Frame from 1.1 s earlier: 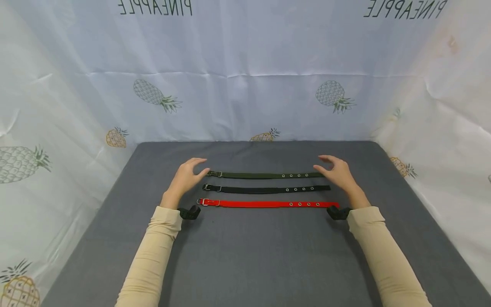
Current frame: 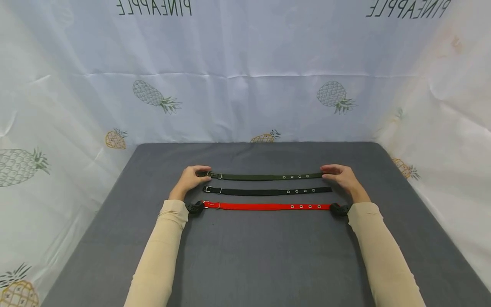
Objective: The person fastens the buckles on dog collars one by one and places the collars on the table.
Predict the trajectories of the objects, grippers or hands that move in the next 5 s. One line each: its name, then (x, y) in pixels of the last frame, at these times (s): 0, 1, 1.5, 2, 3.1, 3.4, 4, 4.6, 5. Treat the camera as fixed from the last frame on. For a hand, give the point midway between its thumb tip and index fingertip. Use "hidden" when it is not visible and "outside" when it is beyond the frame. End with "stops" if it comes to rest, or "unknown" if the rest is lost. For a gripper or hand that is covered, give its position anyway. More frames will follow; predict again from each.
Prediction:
olive green dog collar: (265, 177) (265, 175) (264, 172) (266, 167) (266, 177) (266, 185) (267, 199) (270, 216) (272, 229)
left hand: (208, 175) (208, 172) (201, 165) (198, 163) (215, 160) (225, 163) (245, 183) (255, 190) (253, 187)
right hand: (324, 172) (322, 175) (327, 168) (332, 168) (318, 161) (307, 163) (287, 181) (272, 191) (272, 190)

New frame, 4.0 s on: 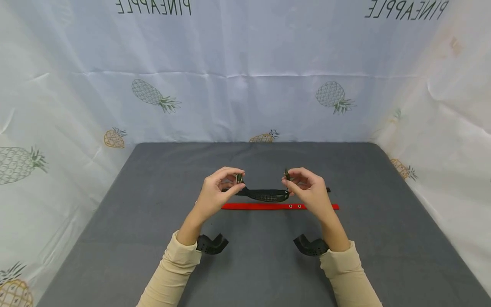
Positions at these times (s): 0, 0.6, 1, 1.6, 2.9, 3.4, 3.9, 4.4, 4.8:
olive green dog collar: (265, 198) (269, 215) (270, 228) (270, 216) (261, 212) (262, 202) (261, 192) (261, 197) (260, 213)
left hand: (243, 182) (253, 189) (252, 187) (257, 185) (268, 195) (263, 192) (264, 191) stops
right hand: (286, 181) (270, 190) (271, 190) (267, 192) (266, 190) (273, 185) (269, 188) (269, 187) (261, 191)

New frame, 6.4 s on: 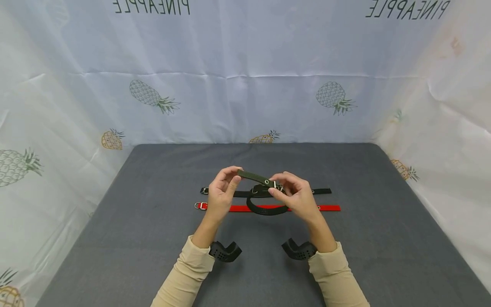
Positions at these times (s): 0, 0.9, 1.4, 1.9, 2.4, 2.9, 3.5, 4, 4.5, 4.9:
olive green dog collar: (265, 211) (260, 208) (256, 208) (254, 208) (258, 209) (259, 208) (260, 207) (258, 202) (256, 192) (256, 192)
left hand: (241, 175) (258, 188) (257, 189) (255, 190) (259, 189) (260, 189) (261, 189) (260, 192) stops
right hand: (271, 188) (264, 186) (263, 185) (261, 187) (260, 189) (271, 182) (274, 180) (271, 186) (270, 190) (270, 195)

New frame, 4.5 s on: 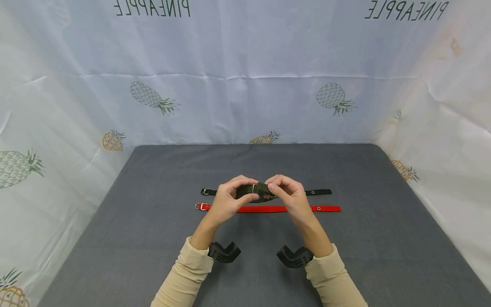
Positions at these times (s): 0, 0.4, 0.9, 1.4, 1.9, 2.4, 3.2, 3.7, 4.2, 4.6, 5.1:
olive green dog collar: (256, 192) (255, 192) (255, 192) (257, 191) (258, 192) (259, 193) (267, 189) (281, 171) (298, 165) (308, 167) (307, 170)
left hand: (259, 193) (259, 194) (259, 194) (255, 188) (257, 191) (255, 194) (247, 187) (239, 182) stops
right hand: (269, 190) (269, 195) (268, 195) (267, 189) (268, 192) (267, 195) (274, 193) (286, 182) (298, 175) (306, 176) (305, 179)

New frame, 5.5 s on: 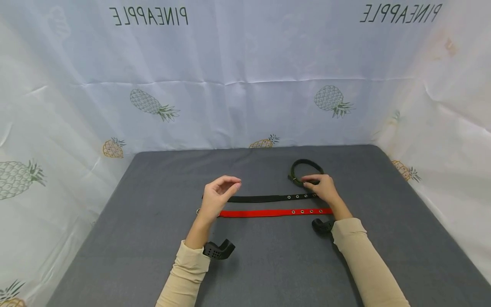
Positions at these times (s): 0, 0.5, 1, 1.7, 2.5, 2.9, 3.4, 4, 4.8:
black dog collar: (266, 199) (266, 199) (266, 199) (266, 199) (265, 198) (266, 197) (266, 193) (266, 196) (266, 186)
left hand: (239, 186) (232, 184) (214, 187) (206, 195) (204, 199) (201, 194) (199, 189) (198, 190) (194, 189)
right hand: (305, 183) (321, 180) (333, 189) (330, 194) (329, 196) (330, 193) (334, 188) (339, 183) (340, 183)

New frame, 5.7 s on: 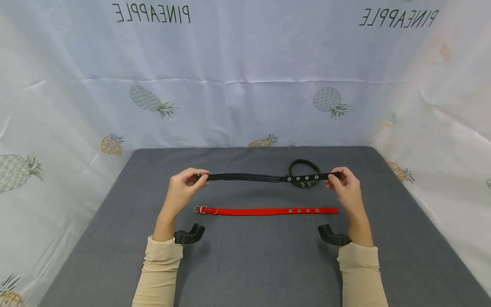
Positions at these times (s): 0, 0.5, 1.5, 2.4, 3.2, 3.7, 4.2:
black dog collar: (266, 178) (268, 198) (268, 203) (260, 194) (260, 196) stops
left hand: (207, 178) (214, 174) (246, 191) (254, 201) (256, 201) stops
right hand: (332, 175) (320, 173) (284, 186) (265, 199) (266, 200) (264, 200) (260, 197)

